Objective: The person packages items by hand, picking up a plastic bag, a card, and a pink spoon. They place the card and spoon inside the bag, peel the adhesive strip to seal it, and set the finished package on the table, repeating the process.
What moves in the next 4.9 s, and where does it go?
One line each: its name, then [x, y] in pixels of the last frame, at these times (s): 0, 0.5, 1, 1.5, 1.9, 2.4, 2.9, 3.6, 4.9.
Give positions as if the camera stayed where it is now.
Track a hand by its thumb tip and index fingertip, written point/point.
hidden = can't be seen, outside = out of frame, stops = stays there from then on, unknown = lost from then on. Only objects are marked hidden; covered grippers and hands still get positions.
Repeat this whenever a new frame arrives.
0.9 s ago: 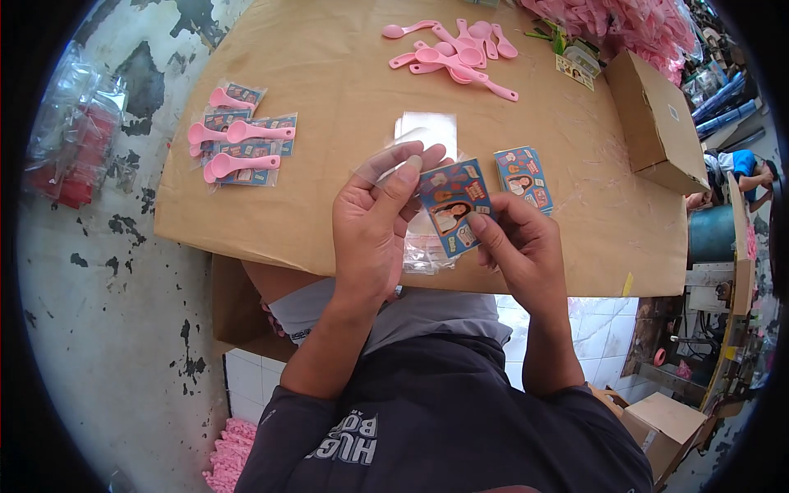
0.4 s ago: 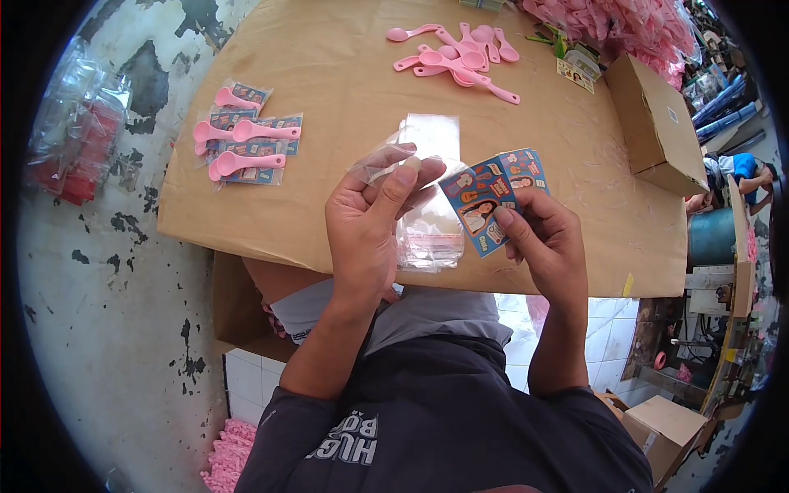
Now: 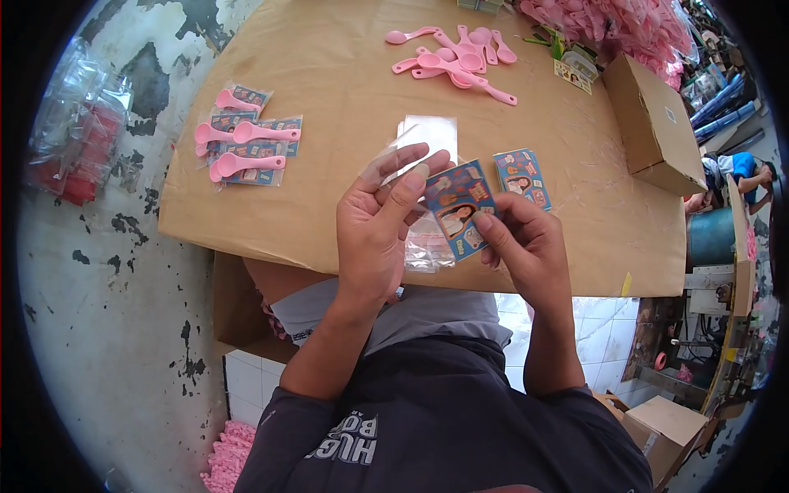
clear plastic bag: [397, 163] [400, 166] [357, 155] [360, 158] [374, 159] [416, 162] [411, 155] [412, 209] [354, 206]
blue illustrated card: [460, 210] [453, 224] [458, 204] [465, 203] [469, 206] [453, 210] [432, 184] [427, 215] [336, 190]
left hand: [416, 171]/[421, 144] [419, 172]/[424, 150] [392, 166]/[406, 143] [397, 170]/[405, 142] [414, 172]/[420, 141] [449, 194]/[462, 173] [453, 197]/[465, 171] [417, 165]/[403, 101] [333, 158]/[351, 141]
right hand: [483, 213]/[474, 207] [474, 219]/[466, 213] [479, 204]/[471, 202] [486, 204]/[477, 201] [492, 205]/[482, 202] [477, 215]/[468, 209] [477, 204]/[473, 206] [454, 216]/[455, 218] [518, 182]/[517, 169]

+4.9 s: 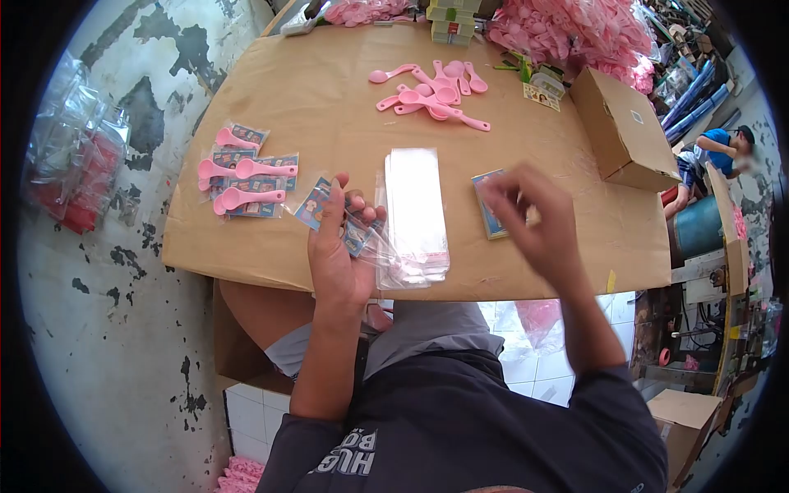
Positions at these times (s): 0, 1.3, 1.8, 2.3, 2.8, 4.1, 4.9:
clear plastic bag: [351, 230] [392, 246] [427, 266] [435, 269] [467, 247] [424, 264] [435, 251]
blue illustrated card: [335, 217] [375, 229] [423, 256] [428, 254] [468, 263] [424, 268] [435, 251]
pink plastic spoon: [430, 104] [422, 259] [413, 237] [424, 239] [469, 252] [426, 259] [436, 244]
thin adhesive backing strip: hidden hidden hidden hidden [463, 168] [631, 212] hidden
left hand: [331, 189]/[346, 174] [355, 207]/[383, 173] [418, 224]/[439, 203] [417, 211]/[460, 199] [470, 238]/[471, 204] [429, 246]/[424, 213] [423, 228]/[426, 210]
right hand: [491, 197]/[490, 186] [464, 289]/[457, 267] [457, 285]/[480, 243] [478, 259]/[454, 244] [479, 254]/[490, 203] [634, 186]/[621, 171] [461, 223]/[453, 215]

